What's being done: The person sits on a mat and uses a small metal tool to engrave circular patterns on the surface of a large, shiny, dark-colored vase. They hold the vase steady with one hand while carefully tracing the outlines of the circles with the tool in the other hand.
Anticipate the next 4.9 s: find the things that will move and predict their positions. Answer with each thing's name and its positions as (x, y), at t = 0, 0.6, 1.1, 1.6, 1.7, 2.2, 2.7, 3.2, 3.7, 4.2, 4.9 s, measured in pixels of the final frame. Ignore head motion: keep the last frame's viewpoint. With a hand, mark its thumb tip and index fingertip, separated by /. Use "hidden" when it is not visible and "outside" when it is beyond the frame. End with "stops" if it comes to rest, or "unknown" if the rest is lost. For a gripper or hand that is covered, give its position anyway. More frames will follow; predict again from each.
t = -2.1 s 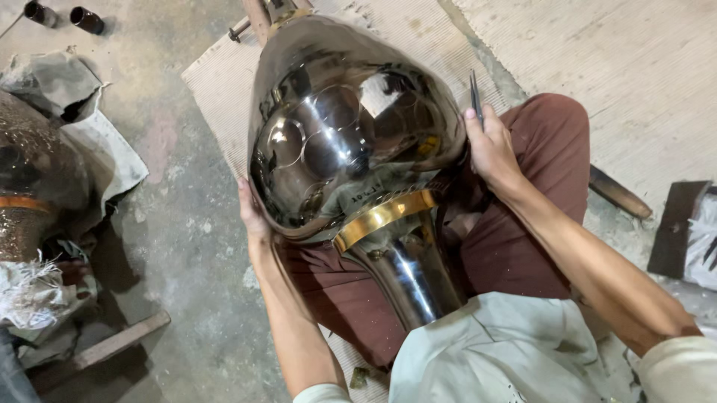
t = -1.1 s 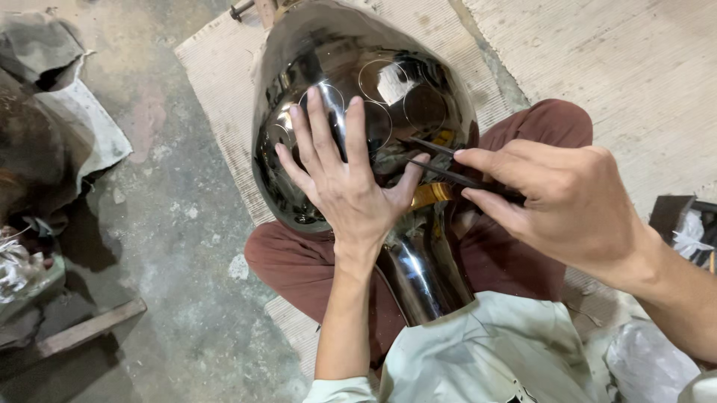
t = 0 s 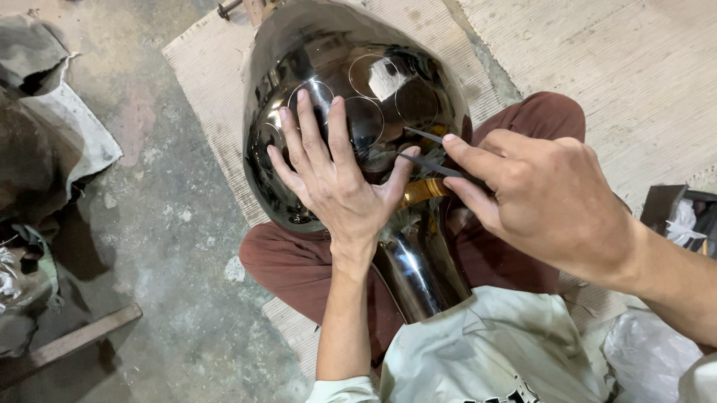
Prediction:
two-pronged metal divider compass: (454, 160) (433, 147) (439, 149) (445, 151) (444, 150) (439, 142) (434, 133) (431, 134) (429, 133) (432, 134) (437, 134)
left hand: (415, 144)/(335, 97) (406, 151)/(335, 94) (409, 149)/(336, 95) (411, 146)/(336, 94) (412, 148)/(338, 93) (363, 139)/(322, 56) (357, 133)/(331, 53) (377, 124)/(344, 54) (423, 138)/(419, 130) (356, 111)/(334, 36) (345, 111)/(326, 36)
right hand: (450, 188)/(451, 145) (453, 166)/(420, 129) (458, 168)/(436, 137) (447, 177)/(448, 129) (453, 178)/(455, 129) (425, 139)/(409, 116) (489, 144)/(443, 107) (426, 143)/(459, 162) (429, 148)/(421, 119) (440, 187)/(425, 168) (490, 149)/(466, 112)

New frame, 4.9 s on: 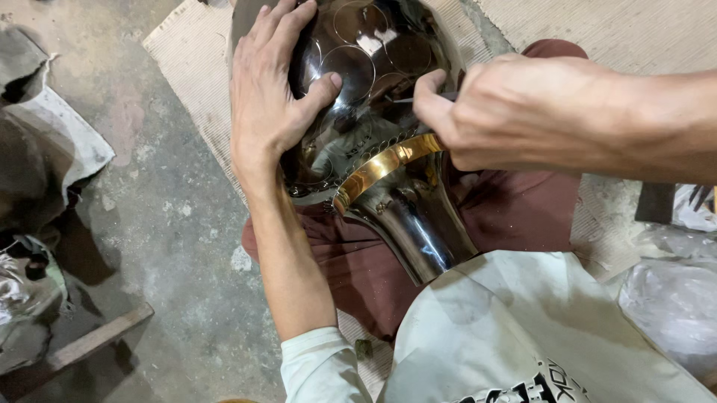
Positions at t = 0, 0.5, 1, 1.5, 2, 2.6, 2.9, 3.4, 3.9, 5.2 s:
large shiny dark vase with gold band: (356, 106) (358, 112) (356, 131) (352, 134) (357, 116) (359, 118) (358, 116) stops
two-pronged metal divider compass: (431, 98) (458, 101) (457, 71) (452, 35) (484, 115) (453, 116) (455, 117) (455, 116) (415, 102) (429, 83)
left hand: (334, 85)/(307, 6) (301, 83)/(271, 37) (223, 137)/(217, 110) (225, 174)/(246, 148) (376, 147)/(291, 97) (406, 123)/(321, 66) (405, 123)/(321, 67) (407, 122)/(323, 67) (396, 137)/(316, 51) (420, 88)/(425, 84)
right hand: (488, 108)/(460, 71) (500, 114)/(448, 60) (445, 65)/(435, 65) (444, 43)/(444, 49) (490, 131)/(490, 81) (465, 142)/(448, 98) (462, 145)/(455, 95) (463, 146)/(459, 98) (447, 105)/(432, 87) (429, 79)/(440, 69)

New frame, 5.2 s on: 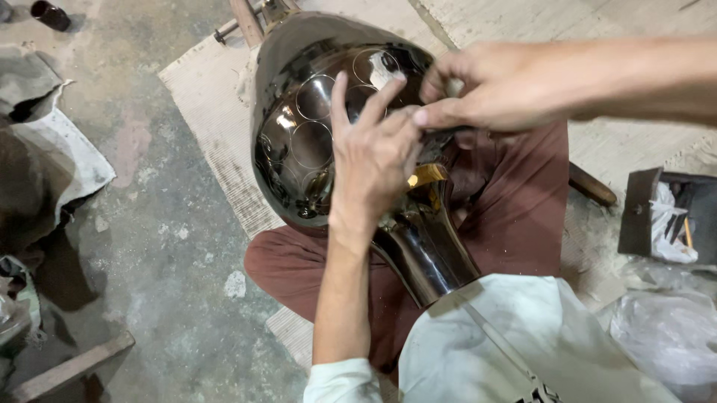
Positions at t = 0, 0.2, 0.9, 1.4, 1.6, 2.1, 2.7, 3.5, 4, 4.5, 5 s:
two-pronged metal divider compass: (428, 121) (421, 118) (453, 133) (452, 119) (452, 113) (457, 111) (450, 83) (444, 159) stops
left hand: (419, 125)/(424, 122) (415, 143)/(397, 107) (331, 125)/(332, 49) (329, 135)/(318, 64) (302, 133)/(275, 89) (239, 165)/(232, 138) (230, 196)/(255, 170) (405, 150)/(326, 97) stops
right hand: (428, 117)/(437, 110) (419, 126)/(393, 112) (489, 139)/(434, 140) (465, 139)/(442, 122) (479, 129)/(443, 94) (451, 107)/(439, 105) (444, 92)/(446, 89) (448, 182)/(438, 141) (448, 181)/(444, 142) stops

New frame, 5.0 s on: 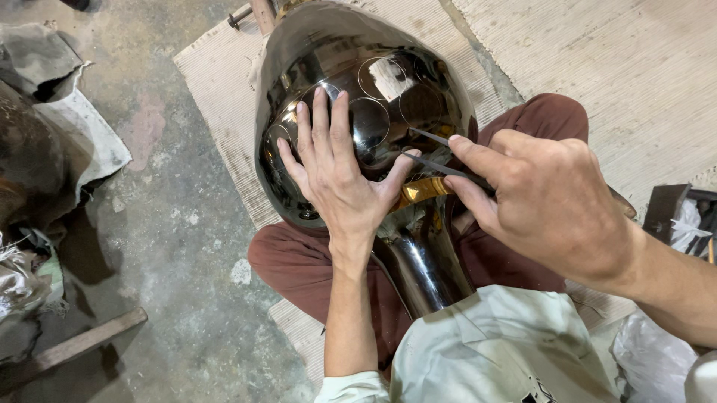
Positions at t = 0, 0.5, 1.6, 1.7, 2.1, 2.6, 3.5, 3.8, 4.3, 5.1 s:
two-pronged metal divider compass: (454, 158) (454, 156) (447, 139) (448, 141) (448, 149) (446, 145) (439, 130) (430, 137) (443, 147) (442, 137)
left hand: (415, 154)/(338, 95) (412, 152)/(339, 92) (416, 158)/(351, 81) (414, 156)/(347, 82) (411, 157)/(344, 91) (409, 158)/(341, 88) (368, 150)/(325, 69) (362, 142)/(324, 61) (439, 129)/(427, 119) (386, 119)/(357, 43)
right hand: (450, 187)/(458, 144) (446, 183)/(454, 142) (460, 160)/(440, 128) (462, 165)/(446, 134) (464, 177)/(442, 139) (470, 170)/(442, 132) (488, 132)/(445, 101) (468, 168)/(453, 125) (437, 130)/(474, 137) (441, 187)/(429, 155)

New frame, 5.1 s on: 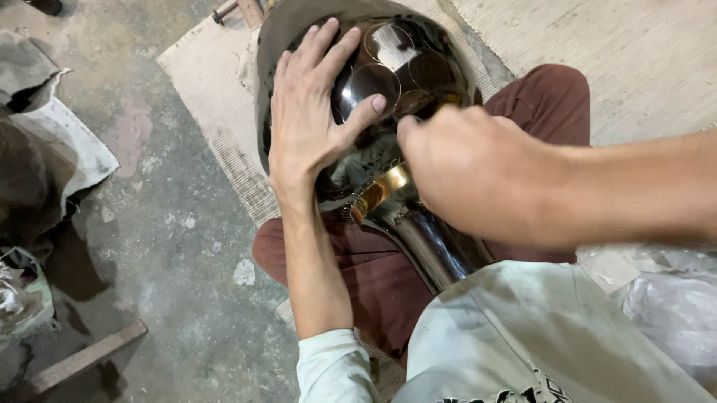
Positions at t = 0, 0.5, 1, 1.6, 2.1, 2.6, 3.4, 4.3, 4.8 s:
large shiny dark vase with gold band: (370, 123) (368, 118) (367, 126) (353, 144) (358, 141) (373, 129) stops
two-pronged metal divider compass: (441, 118) (440, 112) (453, 103) (464, 95) (485, 73) (466, 139) (463, 134) stops
left hand: (384, 104)/(349, 29) (366, 105)/(340, 34) (337, 102)/(317, 50) (238, 165)/(229, 133) (237, 183)/(252, 158) (421, 139)/(347, 77) stops
right hand: (445, 167)/(430, 137) (475, 118)/(484, 94) (456, 115)/(390, 109) (454, 94)/(450, 104) (475, 94)/(469, 90) (471, 165)/(471, 124) (465, 160)/(465, 120) stops

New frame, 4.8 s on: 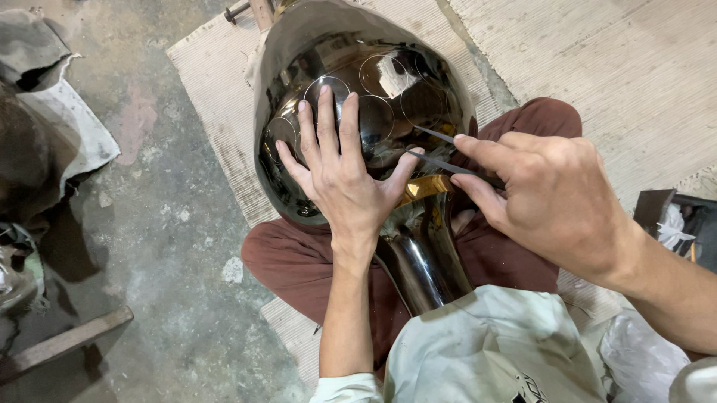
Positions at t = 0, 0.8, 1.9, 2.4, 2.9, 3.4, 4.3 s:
two-pronged metal divider compass: (458, 154) (433, 136) (442, 113) (447, 130) (453, 146) hidden hidden
left hand: (415, 153)/(350, 93) (387, 159)/(330, 71) (381, 134)/(327, 56) (377, 118)/(325, 47) (434, 128)/(434, 128) (394, 94)/(353, 22) (371, 110)/(336, 40)
right hand: (457, 183)/(463, 142) (476, 155)/(436, 129) (483, 117)/(440, 98) (461, 169)/(463, 159) (437, 135)/(454, 139) (440, 141)/(428, 112) (482, 152)/(467, 140)

